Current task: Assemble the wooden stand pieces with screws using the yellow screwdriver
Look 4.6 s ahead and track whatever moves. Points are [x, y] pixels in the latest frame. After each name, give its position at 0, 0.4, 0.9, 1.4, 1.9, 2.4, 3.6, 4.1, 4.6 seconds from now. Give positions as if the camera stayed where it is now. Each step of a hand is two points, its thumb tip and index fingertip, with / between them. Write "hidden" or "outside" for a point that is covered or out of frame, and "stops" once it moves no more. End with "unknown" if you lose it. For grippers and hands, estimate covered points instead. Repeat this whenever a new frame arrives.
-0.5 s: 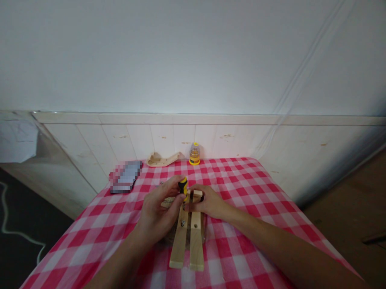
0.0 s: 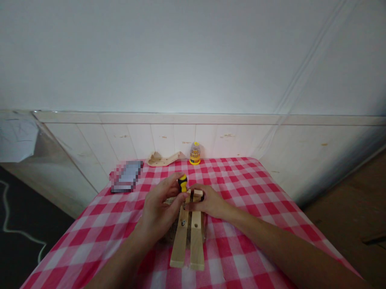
yellow and black screwdriver: [183, 188] [183, 188] [182, 187] [176, 185] [170, 202] [166, 201] [167, 201] [164, 205] [171, 204]
left hand: [183, 192]/[180, 173] [183, 193]/[181, 173] [185, 193]/[180, 171] [179, 192]/[174, 169] [173, 206]/[162, 183] [169, 206]/[158, 185] [170, 206]/[159, 186] [168, 213]/[154, 189] [171, 211]/[164, 188]
right hand: [185, 209]/[187, 197] [185, 209]/[189, 199] [184, 209]/[187, 198] [185, 222]/[192, 172] [181, 225]/[193, 172] [182, 227]/[194, 173] [179, 225]/[194, 174] stops

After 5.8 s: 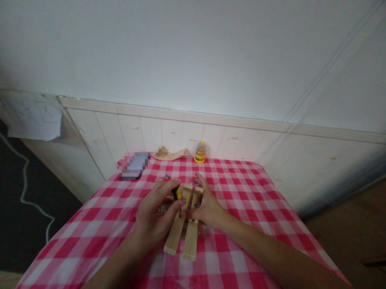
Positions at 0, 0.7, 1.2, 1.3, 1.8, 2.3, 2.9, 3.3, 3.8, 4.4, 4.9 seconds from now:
yellow and black screwdriver: [178, 195] [177, 194] [177, 194] [178, 194] [177, 193] [174, 195] [175, 196] [176, 196] [178, 198] [177, 188] [170, 108]
left hand: [179, 199]/[179, 181] [175, 201]/[178, 183] [177, 199]/[178, 184] [176, 199]/[178, 185] [175, 198]/[174, 178] [172, 201]/[171, 181] [174, 202]/[173, 183] [173, 202]/[172, 183] [178, 203]/[177, 185] [178, 191]/[174, 170] [175, 104]/[157, 87]
right hand: [180, 215]/[196, 172] [179, 216]/[196, 171] [180, 216]/[195, 172] [180, 216]/[195, 173] [179, 216]/[195, 174] [181, 214]/[195, 173] [185, 211]/[194, 176] [183, 212]/[195, 176] [183, 212]/[193, 175] [182, 213]/[192, 176] [191, 189]/[193, 193]

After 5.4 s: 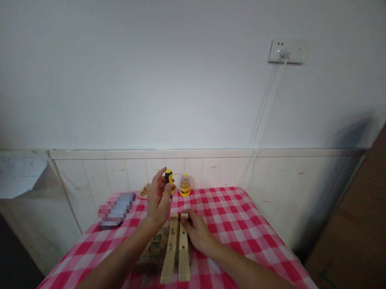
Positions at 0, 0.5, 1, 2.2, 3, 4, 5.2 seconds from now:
yellow and black screwdriver: [169, 181] [151, 163] [165, 202] [169, 209] [172, 212] stops
left hand: [170, 184]/[166, 170] [151, 164]/[144, 148] [168, 204]/[167, 197] [170, 213]/[166, 196] [172, 219]/[170, 202] [170, 221]/[168, 200] [171, 221]/[167, 198]
right hand: [181, 218]/[179, 219] [177, 220]/[176, 223] [182, 215]/[181, 220] [176, 235]/[180, 219] stops

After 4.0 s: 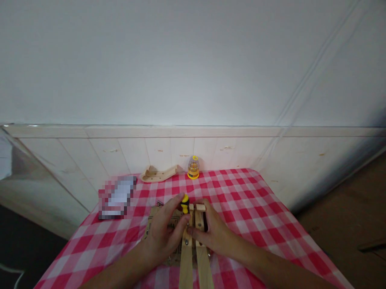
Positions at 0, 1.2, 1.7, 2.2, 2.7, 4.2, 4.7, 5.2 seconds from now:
yellow and black screwdriver: [185, 206] [186, 206] [185, 205] [186, 203] [185, 203] hidden [181, 223] [183, 222]

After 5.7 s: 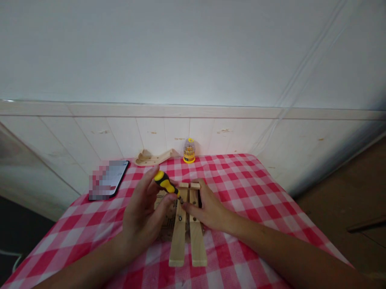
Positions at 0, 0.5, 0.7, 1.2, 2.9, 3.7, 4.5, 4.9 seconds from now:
yellow and black screwdriver: [168, 185] [169, 192] [170, 193] [174, 197] hidden [175, 188] [178, 195] [178, 194]
left hand: [172, 196]/[158, 169] [171, 203]/[160, 175] [171, 205]/[162, 177] [171, 211]/[164, 183] unknown

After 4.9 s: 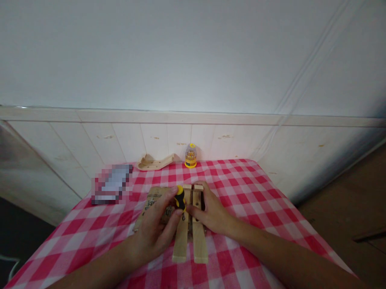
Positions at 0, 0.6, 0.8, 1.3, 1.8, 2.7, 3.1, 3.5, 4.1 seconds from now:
yellow and black screwdriver: [180, 199] [181, 200] [181, 201] [176, 190] [182, 201] [189, 147] [183, 172] [178, 181] [179, 183]
left hand: [174, 214]/[169, 188] [176, 214]/[171, 186] [176, 214]/[172, 185] [176, 202]/[167, 174] [176, 217]/[174, 187] [197, 156]/[194, 147] [186, 180]/[184, 172] [186, 186]/[178, 183] [185, 188]/[177, 184]

